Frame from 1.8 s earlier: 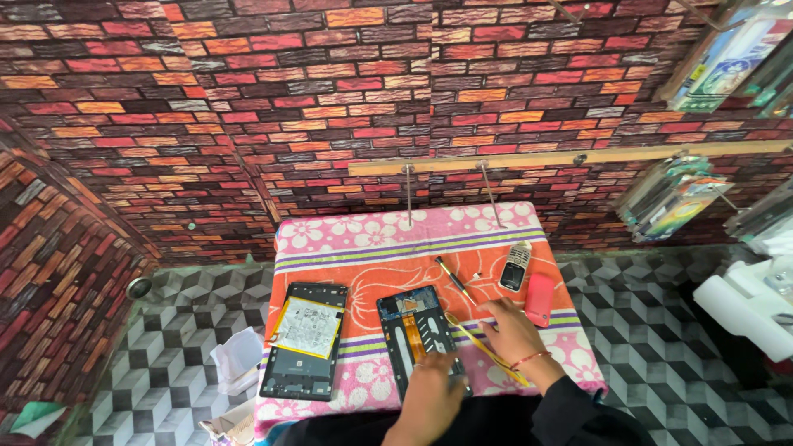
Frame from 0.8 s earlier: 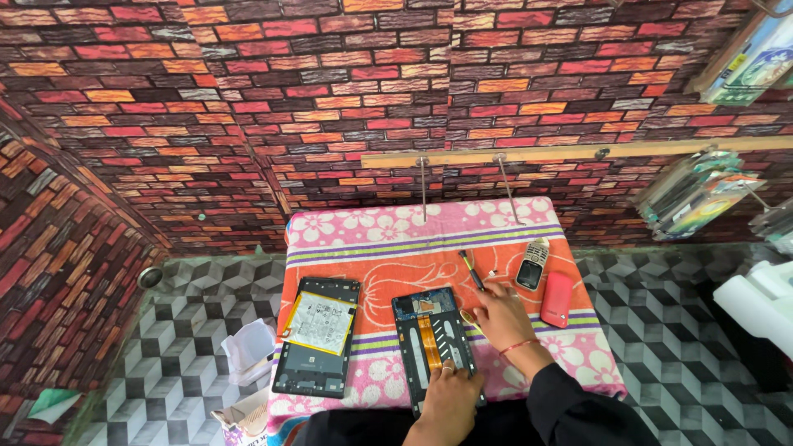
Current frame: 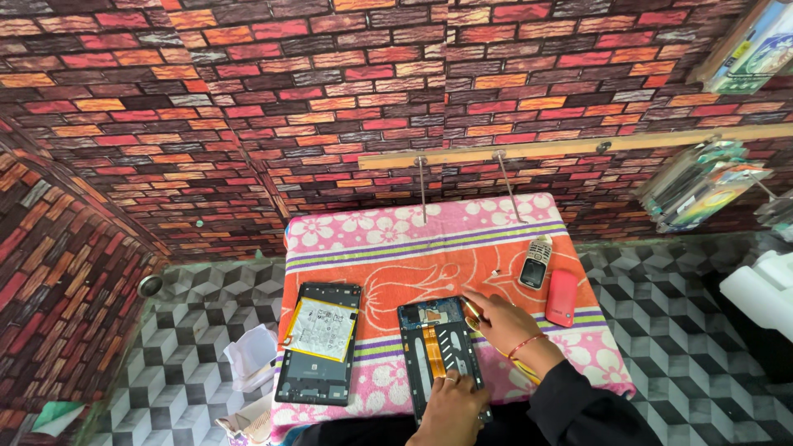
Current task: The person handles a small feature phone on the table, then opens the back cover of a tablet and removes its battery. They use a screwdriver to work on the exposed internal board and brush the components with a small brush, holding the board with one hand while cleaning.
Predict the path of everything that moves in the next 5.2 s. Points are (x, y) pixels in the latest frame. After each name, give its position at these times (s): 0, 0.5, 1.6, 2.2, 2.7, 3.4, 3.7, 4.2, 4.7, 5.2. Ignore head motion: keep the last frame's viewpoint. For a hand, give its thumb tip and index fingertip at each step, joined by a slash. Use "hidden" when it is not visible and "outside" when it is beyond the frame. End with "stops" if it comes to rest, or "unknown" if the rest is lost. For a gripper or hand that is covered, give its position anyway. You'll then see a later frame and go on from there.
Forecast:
black and yellow screwdriver: (475, 310) (496, 276) (478, 281) (483, 281) (486, 279) (457, 294) stops
opened tablet with orange ribbon cable: (441, 354) (442, 360) (443, 345) (437, 335) (437, 338) (441, 354) stops
left hand: (477, 427)/(487, 395) (449, 412)/(437, 347) (437, 418)/(417, 351) (411, 402)/(414, 364) (412, 404)/(412, 370) (416, 424)/(416, 391) stops
right hand: (482, 322)/(463, 285) (490, 286)/(504, 260) (476, 295)/(481, 262) (482, 296)/(490, 261) (482, 295)/(494, 259) (455, 310)/(468, 281) (454, 310)/(466, 280) (456, 302)/(469, 277) (454, 306)/(466, 280) (451, 302)/(467, 274)

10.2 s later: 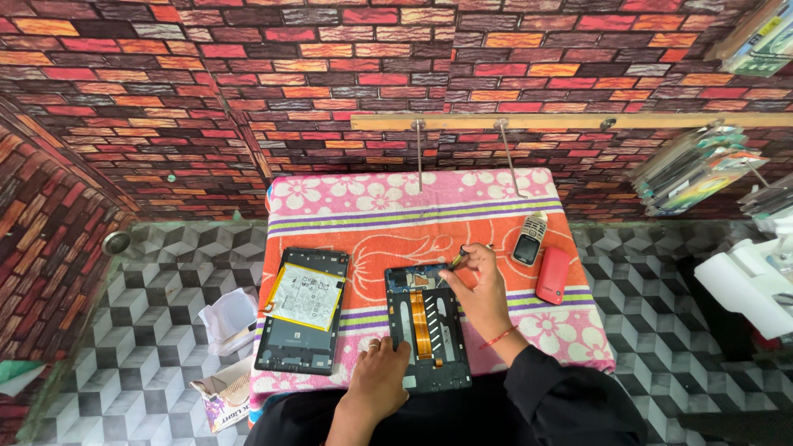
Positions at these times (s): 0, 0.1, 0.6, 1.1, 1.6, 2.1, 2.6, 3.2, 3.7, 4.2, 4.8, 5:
black and yellow screwdriver: (455, 263) (455, 262) (459, 261) (465, 258) (451, 261) (446, 261) (444, 265) (438, 266) (432, 256) stops
right hand: (444, 273)/(465, 247) (444, 271)/(466, 245) (458, 269)/(477, 242) (463, 265)/(486, 239) (448, 269)/(471, 250) (445, 269)/(466, 251) (435, 274)/(461, 256) (430, 277)/(451, 258) (432, 265)/(443, 242) stops

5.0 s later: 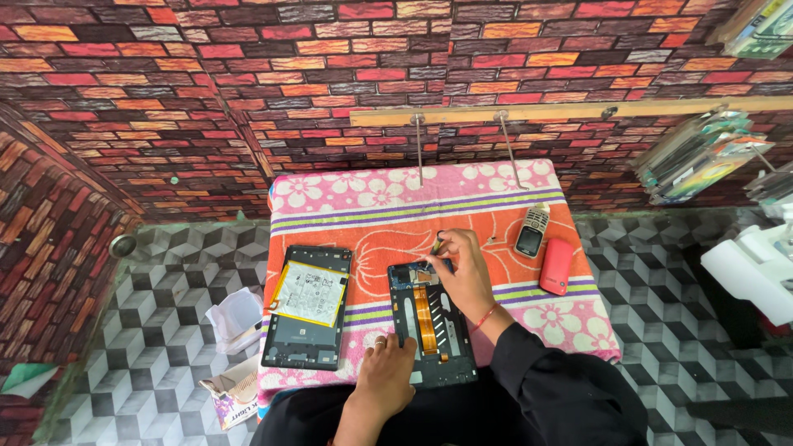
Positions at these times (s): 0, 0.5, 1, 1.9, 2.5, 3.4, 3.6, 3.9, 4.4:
right hand: (431, 257)/(442, 232) (433, 257)/(447, 227) (428, 262)/(439, 227) (429, 255)/(439, 223) (435, 254)/(447, 221) (439, 252)/(458, 219) (439, 251)/(457, 219) (434, 254)/(448, 222) (429, 256)/(442, 226)

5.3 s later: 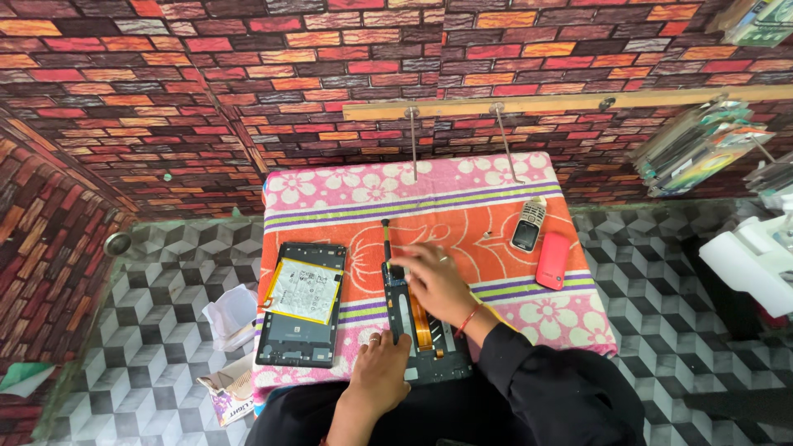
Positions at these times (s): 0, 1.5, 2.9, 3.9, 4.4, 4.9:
left hand: (401, 386)/(402, 347) (416, 356)/(400, 343) (414, 321)/(386, 286) (403, 315)/(386, 289) stops
right hand: (409, 277)/(396, 260) (431, 267)/(426, 262) (447, 292)/(448, 289) (447, 295)/(450, 291) (444, 297)/(445, 291) (449, 297)/(441, 296)

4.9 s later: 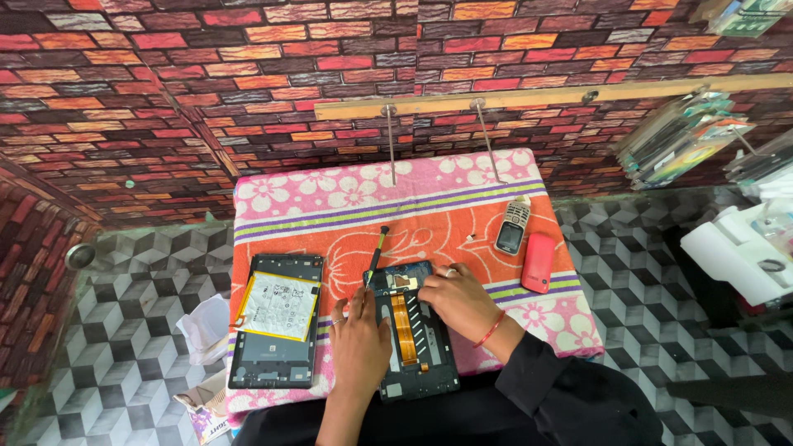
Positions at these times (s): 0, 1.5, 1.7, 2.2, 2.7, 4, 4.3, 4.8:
left hand: (385, 322)/(367, 292) (382, 323)/(365, 296) (383, 323)/(364, 297) (381, 323)/(363, 297) (376, 319)/(363, 296) (360, 311)/(362, 287) (360, 304)/(361, 284) (380, 291)/(373, 276)
right hand: (434, 301)/(425, 300) (434, 303)/(434, 295) (436, 303)/(435, 297) (440, 288)/(446, 283) (435, 299)/(437, 295) (421, 279)/(417, 266) (415, 285)/(413, 276) (413, 293)/(409, 286)

